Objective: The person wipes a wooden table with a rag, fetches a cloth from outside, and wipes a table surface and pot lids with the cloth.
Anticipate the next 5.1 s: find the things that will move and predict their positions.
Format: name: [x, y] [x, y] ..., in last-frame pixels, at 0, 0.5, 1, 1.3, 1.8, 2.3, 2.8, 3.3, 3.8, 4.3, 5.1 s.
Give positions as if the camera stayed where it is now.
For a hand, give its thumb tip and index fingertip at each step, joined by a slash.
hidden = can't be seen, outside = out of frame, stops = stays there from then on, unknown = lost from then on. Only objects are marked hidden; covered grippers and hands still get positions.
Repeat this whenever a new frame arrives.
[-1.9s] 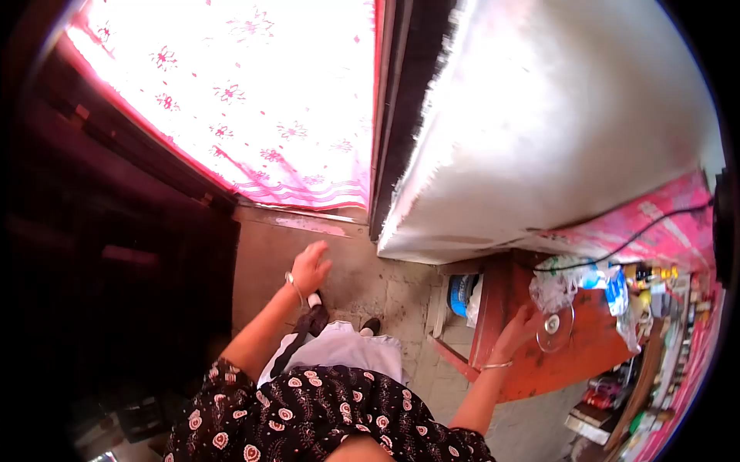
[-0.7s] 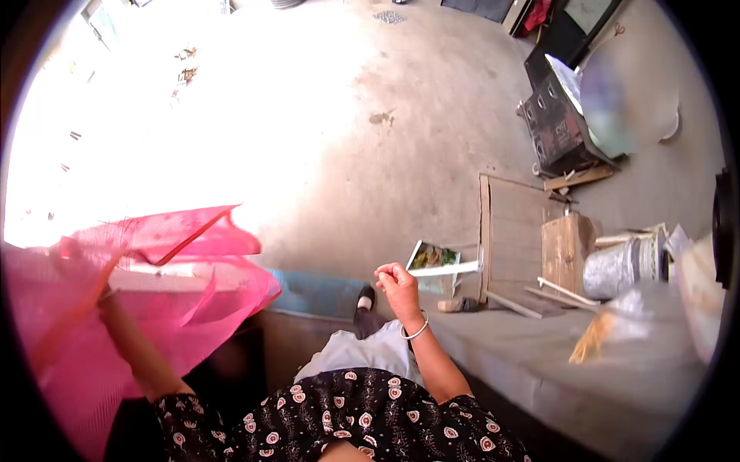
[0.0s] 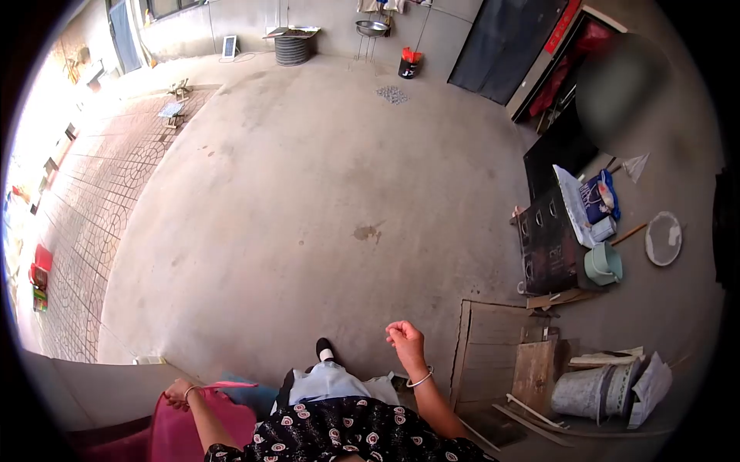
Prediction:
left hand: [173, 384]/[170, 395] [274, 241]/[264, 240] [301, 213]/[297, 217] [309, 152]/[304, 154] [324, 117]/[320, 123] [325, 94]/[322, 96] [328, 59]/[326, 62] [337, 54]/[336, 57] [332, 40]/[331, 43] [344, 34]/[343, 37] [347, 32]/[346, 34]
right hand: [392, 327]/[389, 327] [423, 227]/[421, 228] [407, 125]/[406, 127] [397, 97]/[395, 98] [397, 70]/[395, 71] [375, 44]/[374, 46] [380, 36]/[378, 37] [377, 22]/[375, 24] [376, 13]/[376, 14] outside/[385, 0] outside

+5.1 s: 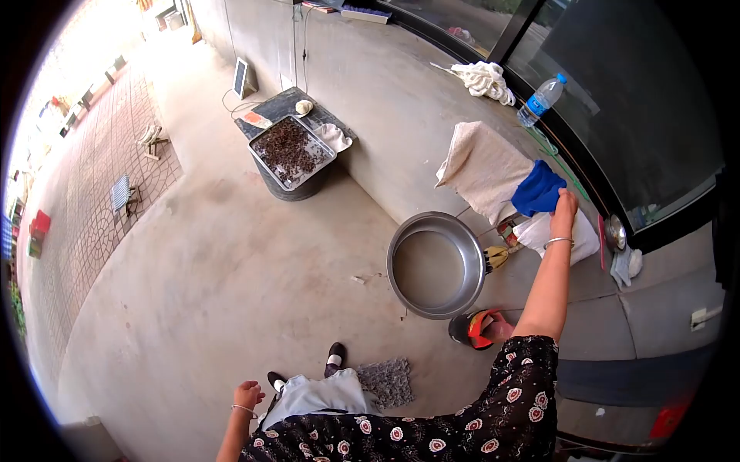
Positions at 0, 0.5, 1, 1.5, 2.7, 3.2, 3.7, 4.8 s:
blue cloth: [539, 191] [312, 252] [135, 435] [106, 444] hidden hidden hidden hidden
left hand: [258, 386]/[258, 383] [226, 382]/[229, 377] [141, 417]/[141, 408] [104, 434]/[103, 422] unknown
right hand: [561, 186]/[556, 186] [378, 214]/[377, 199] [138, 442]/[139, 440] [106, 441]/[107, 438] unknown

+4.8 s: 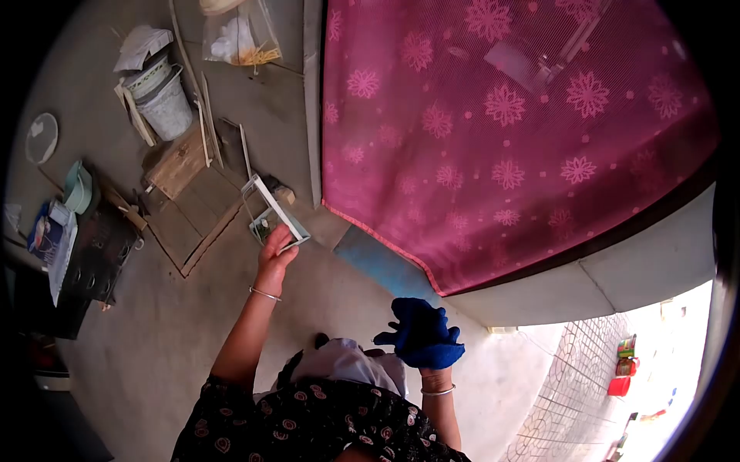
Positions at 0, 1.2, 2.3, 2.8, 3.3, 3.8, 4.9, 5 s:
pink floral mesh curtain: [497, 121] [555, 66] hidden hidden hidden hidden hidden hidden
blue cloth: [422, 333] hidden [505, 67] [493, 56] [510, 50] [496, 70] [540, 105] [543, 111]
left hand: [295, 248]/[284, 225] [501, 91]/[513, 91] [442, 61]/[443, 65] [453, 45]/[454, 49] [462, 40]/[462, 44] [465, 38]/[464, 41] [495, 58]/[492, 53] [495, 58]/[492, 53]
right hand: [452, 318]/[420, 303] [500, 93]/[503, 94] [508, 57]/[506, 59] [487, 48]/[490, 48] [507, 46]/[509, 42] [494, 64]/[499, 66] [544, 100]/[548, 103] [547, 105]/[551, 108]

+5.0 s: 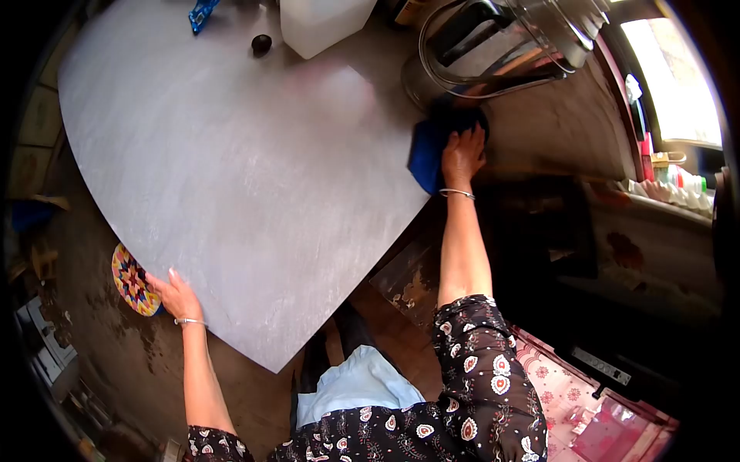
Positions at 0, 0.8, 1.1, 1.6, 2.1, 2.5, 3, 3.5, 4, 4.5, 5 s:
blue cloth: [445, 148] [385, 143] [373, 94] [372, 62] [293, 130] [274, 141] stops
white plastic jug with red cap: [324, 21] [324, 21] [324, 21] [324, 21] [324, 21] [324, 21] [370, 3] [382, 4] stops
small dark round plum: [261, 44] [261, 44] [261, 44] [261, 44] [261, 44] [261, 44] [261, 44] [261, 44] [223, 50] [230, 175] [212, 311]
left hand: [170, 269]/[145, 273] [170, 271]/[144, 273] [171, 272]/[144, 272] [171, 272]/[143, 271] [172, 272]/[144, 273] [172, 270]/[142, 273] [172, 270]/[143, 274] [174, 270]/[142, 274] [173, 270]/[142, 272] [173, 269]/[142, 274] [175, 288]/[158, 284]
right hand: [453, 133]/[466, 128] [360, 130]/[381, 120] [353, 76]/[371, 68] [360, 42]/[370, 36] [258, 139]/[262, 110] outside outside [263, 52]/[250, 31] [233, 25]/[206, 50] [225, 189]/[218, 162] [208, 329]/[197, 305]

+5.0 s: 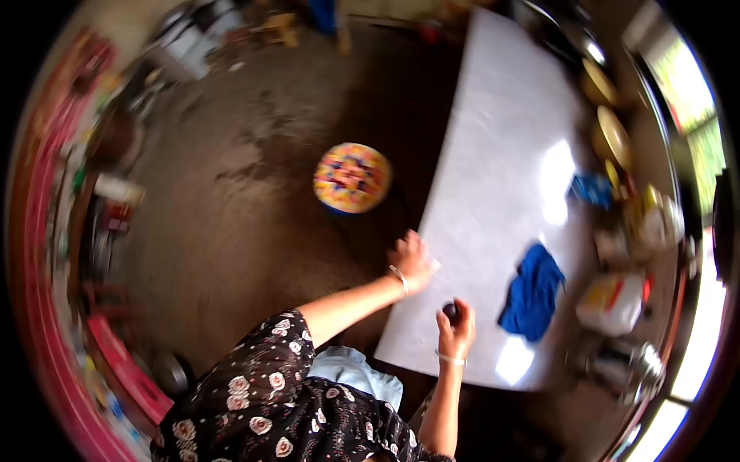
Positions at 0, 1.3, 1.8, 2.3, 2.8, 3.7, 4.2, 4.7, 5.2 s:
small dark round plum: [451, 312] [148, 360] [124, 370] [93, 379] [89, 381] hidden hidden hidden hidden
left hand: [433, 265]/[421, 242] [145, 360]/[144, 353] [121, 370]/[121, 367] [91, 378]/[91, 379] [89, 379]/[86, 381] [117, 300]/[115, 293] [136, 264]/[137, 256] [176, 207]/[181, 199] [232, 195]/[240, 188]
right hand: [440, 314]/[456, 302] [184, 343]/[181, 336] [164, 316]/[162, 314] [126, 305]/[126, 304] [114, 320]/[115, 319] [140, 320]/[143, 316] [173, 304]/[177, 304] [202, 279]/[206, 279] [274, 260]/[286, 258]

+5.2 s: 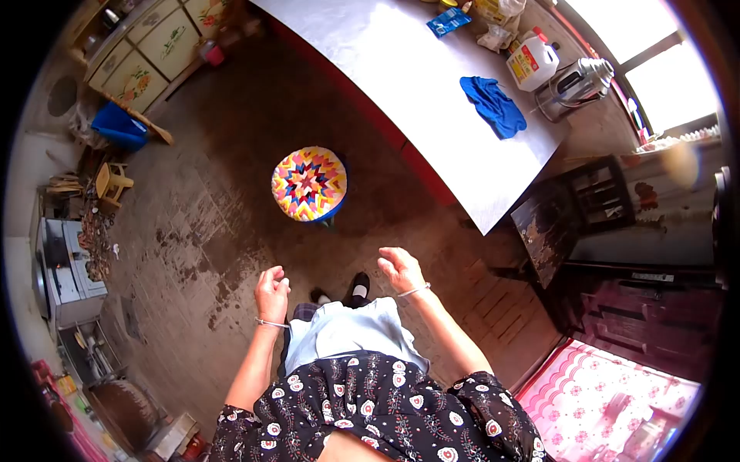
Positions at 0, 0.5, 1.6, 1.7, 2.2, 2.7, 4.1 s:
blue cloth: [494, 106] [494, 106] [440, 59] [436, 70] [489, 68] [463, 47] [429, 82]
blue plastic packet: [449, 22] [449, 22] [450, 22] [443, 31] [443, 31] [434, 21] [421, 18]
left hand: [284, 281]/[281, 269] [314, 138]/[310, 127] unknown
right hand: [380, 262]/[383, 251] [412, 203]/[424, 193] [423, 54]/[429, 42] [423, 68]/[424, 55] [483, 56]/[490, 51] [454, 36]/[460, 29] [409, 70]/[424, 62]

